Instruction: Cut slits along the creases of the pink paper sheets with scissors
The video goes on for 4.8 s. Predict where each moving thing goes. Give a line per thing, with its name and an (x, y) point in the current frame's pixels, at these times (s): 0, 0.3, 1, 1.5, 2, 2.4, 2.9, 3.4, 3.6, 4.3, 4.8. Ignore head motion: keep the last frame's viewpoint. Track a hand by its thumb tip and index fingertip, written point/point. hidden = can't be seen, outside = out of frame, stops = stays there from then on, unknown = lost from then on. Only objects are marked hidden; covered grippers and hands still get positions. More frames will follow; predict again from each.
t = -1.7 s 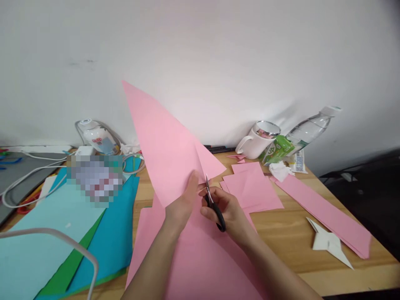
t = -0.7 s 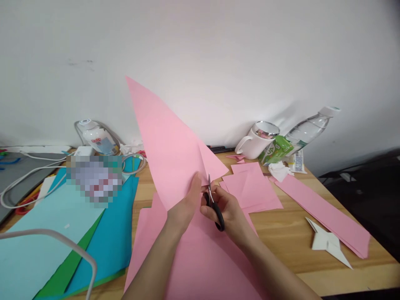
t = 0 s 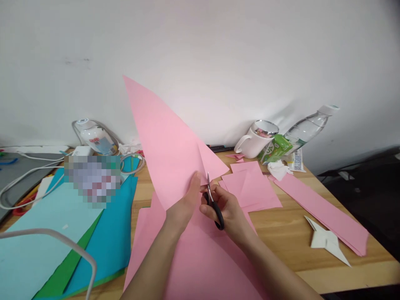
creased pink paper sheet: (173, 148) (172, 148) (175, 147) (176, 147) (176, 147) (180, 147) stops
left hand: (194, 172)/(190, 173) (195, 172)/(189, 172) (197, 173)/(191, 172) (198, 173)/(194, 174) (197, 174)/(193, 173) (198, 176)/(195, 174) (198, 177)/(190, 175) (202, 178)/(200, 182) (202, 177)/(208, 185) (202, 176)/(205, 179) (203, 176)/(205, 177)

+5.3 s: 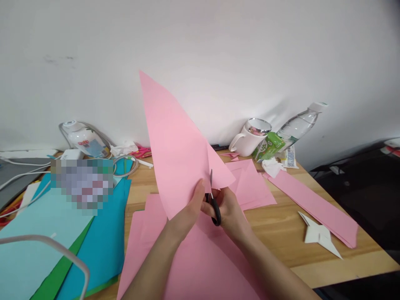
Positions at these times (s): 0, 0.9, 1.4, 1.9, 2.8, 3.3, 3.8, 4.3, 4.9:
creased pink paper sheet: (180, 151) (181, 151) hidden hidden (185, 151) (187, 152) stops
black-handled scissors: (212, 199) (213, 198) (213, 198) (214, 197) (216, 196) (218, 195) stops
right hand: (195, 206)/(205, 194) (196, 204)/(207, 190) (196, 202)/(207, 190) (196, 201)/(205, 188) (196, 201)/(207, 193) (203, 198)/(200, 181) (207, 197)/(200, 182) (203, 198)/(207, 193) (206, 198)/(203, 170)

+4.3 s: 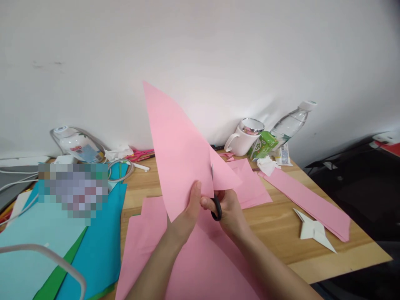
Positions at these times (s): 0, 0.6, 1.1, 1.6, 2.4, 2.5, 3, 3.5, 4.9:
creased pink paper sheet: (182, 155) (183, 157) (183, 156) (183, 156) (159, 143) (161, 148) (162, 135) (162, 136) (216, 162)
black-handled scissors: (214, 196) (215, 197) (215, 197) (215, 197) (201, 202) (202, 199) (201, 198) (199, 198) (239, 177)
left hand: (195, 182)/(196, 177) (195, 182)/(184, 174) (197, 184)/(187, 178) (196, 182)/(197, 180) (173, 171)/(168, 171) (175, 169)/(168, 165) (181, 169)/(174, 157) (178, 168)/(179, 161) (211, 207)/(212, 187)
right hand: (198, 201)/(202, 196) (200, 201)/(198, 173) (200, 200)/(198, 174) (199, 199)/(199, 181) (195, 213)/(195, 202) (195, 208)/(194, 199) (194, 209)/(191, 197) (192, 213)/(190, 199) (224, 173)/(229, 176)

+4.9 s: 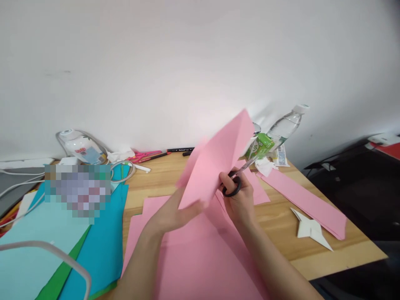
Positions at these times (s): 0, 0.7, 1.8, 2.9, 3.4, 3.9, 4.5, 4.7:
creased pink paper sheet: (214, 163) (167, 172) (156, 180) (163, 187) stops
black-handled scissors: (236, 177) (228, 194) (207, 216) (203, 213) stops
left hand: (210, 204)/(211, 186) (172, 173)/(165, 162) (150, 178)/(144, 160) (156, 185)/(152, 165) (154, 185)/(150, 164) (153, 188)/(151, 167) (154, 187)/(150, 163) (154, 187)/(154, 168)
right hand: (222, 173)/(227, 176) (210, 201)/(215, 179) (209, 231)/(186, 224) (195, 222)/(192, 221) (195, 226)/(194, 223) (198, 228)/(195, 224) (199, 230)/(198, 227) (199, 229)/(203, 227)

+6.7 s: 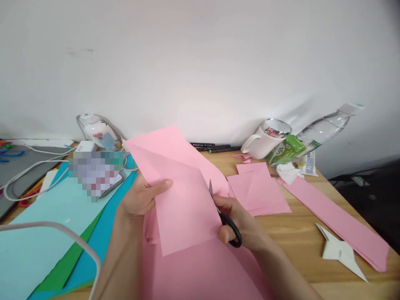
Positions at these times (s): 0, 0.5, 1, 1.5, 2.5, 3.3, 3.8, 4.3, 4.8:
left hand: (172, 180)/(171, 154) (172, 180)/(173, 158) (171, 180)/(170, 153) (176, 180)/(175, 156) (175, 180)/(175, 156) (177, 182)/(179, 168) (179, 182)/(181, 167) (178, 183)/(180, 168) (178, 182)/(179, 158)
right hand: (226, 240)/(204, 223) (225, 240)/(211, 227) (224, 237)/(213, 228) (230, 231)/(215, 226) (222, 228)/(218, 224) (222, 226)/(210, 217) (222, 229)/(214, 221) (221, 228)/(210, 217) (221, 237)/(208, 216)

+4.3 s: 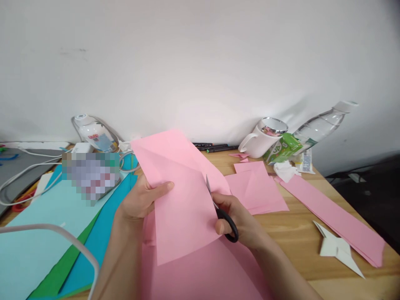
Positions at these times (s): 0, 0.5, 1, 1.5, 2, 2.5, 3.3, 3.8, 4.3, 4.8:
left hand: (174, 184)/(176, 169) (174, 183)/(176, 158) (174, 182)/(176, 161) (173, 182)/(177, 163) (174, 182)/(175, 158) (174, 182)/(176, 160) (178, 185)/(178, 174) stops
right hand: (217, 229)/(207, 218) (217, 237)/(205, 217) (217, 235)/(206, 216) (217, 233)/(205, 216) stops

